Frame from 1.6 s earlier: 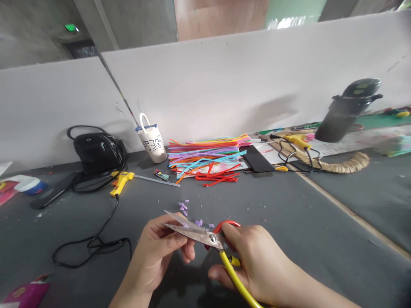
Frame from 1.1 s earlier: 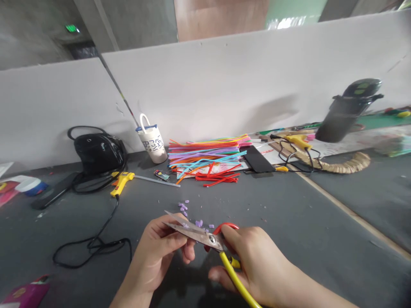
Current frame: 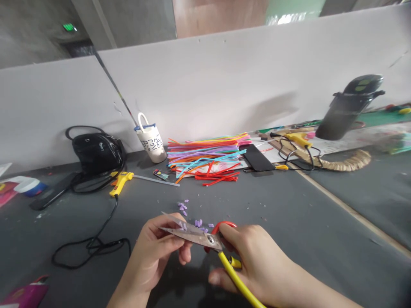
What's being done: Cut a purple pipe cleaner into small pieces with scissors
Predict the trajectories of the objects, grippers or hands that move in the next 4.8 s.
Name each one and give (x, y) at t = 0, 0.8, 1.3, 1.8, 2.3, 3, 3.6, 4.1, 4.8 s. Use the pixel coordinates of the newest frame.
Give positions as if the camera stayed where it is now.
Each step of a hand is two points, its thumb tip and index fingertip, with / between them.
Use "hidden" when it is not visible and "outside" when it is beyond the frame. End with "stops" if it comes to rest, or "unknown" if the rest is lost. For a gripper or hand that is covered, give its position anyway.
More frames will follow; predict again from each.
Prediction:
scissors with red and yellow handles: (212, 240) (211, 239) (216, 216) (220, 208) (226, 221) (226, 226) (221, 223) (214, 238) (213, 237)
small purple pipe cleaner piece: (183, 227) (181, 226) (166, 209) (177, 215) hidden hidden hidden (188, 227) (190, 225)
left hand: (187, 237)/(186, 237) (187, 237)/(187, 239) (168, 212)/(168, 212) (182, 216)/(182, 220) (213, 251)/(220, 257) (219, 244)/(222, 245) (208, 234)/(207, 232) (190, 227)/(186, 226) (192, 230)/(188, 223)
right hand: (207, 278)/(230, 257) (207, 263)/(228, 253) (215, 232)/(226, 216) (226, 216)/(233, 210) (219, 239)/(227, 243) (221, 237)/(226, 246) (211, 252)/(222, 232) (204, 271)/(221, 244) (202, 268)/(220, 245)

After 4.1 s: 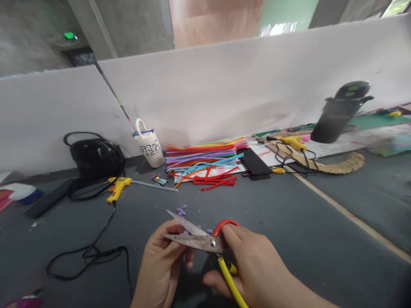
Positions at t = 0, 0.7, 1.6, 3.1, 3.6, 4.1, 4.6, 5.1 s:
scissors with red and yellow handles: (213, 244) (212, 243) (211, 244) (211, 244) (217, 237) (231, 227) (230, 227) (213, 238)
small purple pipe cleaner piece: (186, 234) (188, 232) (185, 233) (185, 233) (187, 231) (213, 242) (215, 245) (187, 231)
left hand: (188, 234)/(184, 232) (191, 237)/(186, 229) (189, 236)/(188, 232) (190, 237)/(191, 235) (190, 233)/(189, 236) (217, 243)/(213, 250) (219, 247)/(216, 250) (192, 234)/(188, 230)
right hand: (203, 279)/(220, 250) (201, 276)/(219, 251) (201, 275)/(221, 255) (201, 280)/(225, 260) (207, 262)/(228, 258) (221, 244)/(221, 247) (222, 247)/(221, 248) (204, 273)/(218, 245)

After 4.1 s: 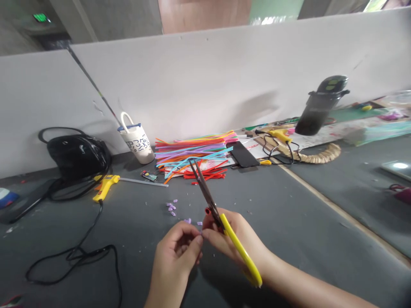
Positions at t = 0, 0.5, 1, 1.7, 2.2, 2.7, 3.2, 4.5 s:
scissors with red and yellow handles: (218, 218) (217, 218) (201, 230) (200, 235) (199, 234) (200, 235) (202, 229) (200, 234)
small purple pipe cleaner piece: (201, 234) (203, 236) (173, 224) stops
left hand: (204, 234)/(201, 241) (206, 237)/(204, 241) (178, 228)/(174, 224) (177, 228)/(173, 225) (177, 229)/(173, 225) (176, 229)/(173, 225) (177, 229)/(175, 226) (180, 228)/(177, 226)
right hand: (208, 235)/(208, 237) (209, 238)/(208, 238) (191, 263)/(206, 236) (190, 268)/(208, 243) (189, 268)/(210, 247) (190, 267)/(211, 248) (193, 262)/(211, 240) (193, 266)/(211, 244)

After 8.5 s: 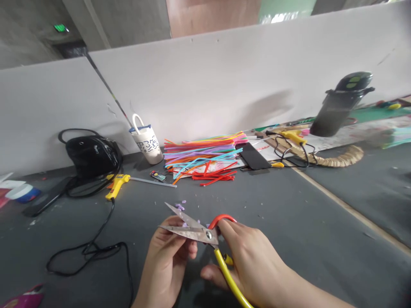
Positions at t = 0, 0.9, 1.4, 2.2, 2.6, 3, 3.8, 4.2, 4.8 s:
scissors with red and yellow handles: (209, 235) (209, 239) (208, 239) (210, 235) (230, 217) (229, 225) (210, 235) stops
small purple pipe cleaner piece: (185, 225) (184, 227) (183, 227) (182, 226) (211, 237) (213, 240) (184, 226) stops
left hand: (189, 232)/(183, 224) (190, 232)/(190, 231) (189, 232)/(187, 230) (185, 232)/(183, 228) (211, 238)/(209, 244) (217, 241)/(214, 247) (189, 230)/(187, 231) stops
right hand: (201, 273)/(216, 244) (197, 276)/(220, 254) (197, 275)/(221, 255) (204, 265)/(221, 245) (217, 239)/(218, 242) (220, 239)/(219, 243) (202, 272)/(219, 243) stops

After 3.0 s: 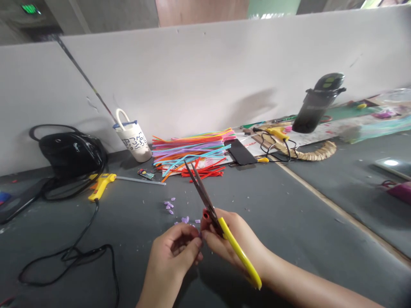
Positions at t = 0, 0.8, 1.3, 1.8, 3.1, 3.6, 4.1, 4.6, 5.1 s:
scissors with red and yellow handles: (216, 220) (198, 230) (197, 230) (198, 231) (202, 224) (199, 232) stops
small purple pipe cleaner piece: (200, 235) (170, 223) stops
left hand: (204, 236)/(201, 241) (175, 227)/(173, 229) (173, 227)/(171, 226) (175, 227)/(172, 228) (174, 226)/(175, 227) (176, 227)/(177, 230) stops
right hand: (207, 234)/(206, 238) (189, 268)/(206, 237) (189, 268)/(206, 237) (190, 267)/(206, 238) (193, 252)/(209, 235) (193, 263)/(210, 240) stops

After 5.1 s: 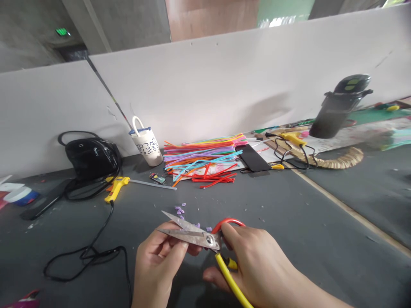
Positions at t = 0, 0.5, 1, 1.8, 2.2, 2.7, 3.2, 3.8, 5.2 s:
scissors with red and yellow handles: (211, 240) (214, 233) (211, 239) (211, 238) (217, 224) (222, 223) (226, 223) (228, 224) (209, 239)
small purple pipe cleaner piece: (184, 233) (185, 233) (183, 232) (183, 231) (187, 230) (207, 239) (212, 242) (213, 243) (182, 229)
left hand: (189, 237)/(190, 239) (188, 234)/(189, 236) (190, 237)/(192, 241) (188, 236)/(189, 238) (189, 231)/(189, 235) (207, 247)/(212, 251) (214, 245)/(215, 254) (216, 244)/(213, 250) (188, 234)/(183, 230)
right hand: (206, 275)/(222, 249) (210, 260)/(227, 245) (210, 271)/(223, 244) (209, 271)/(225, 245) (215, 243)/(233, 244) (213, 244)/(213, 244) (218, 245)/(217, 244) (219, 245)/(217, 247) (199, 282)/(219, 250)

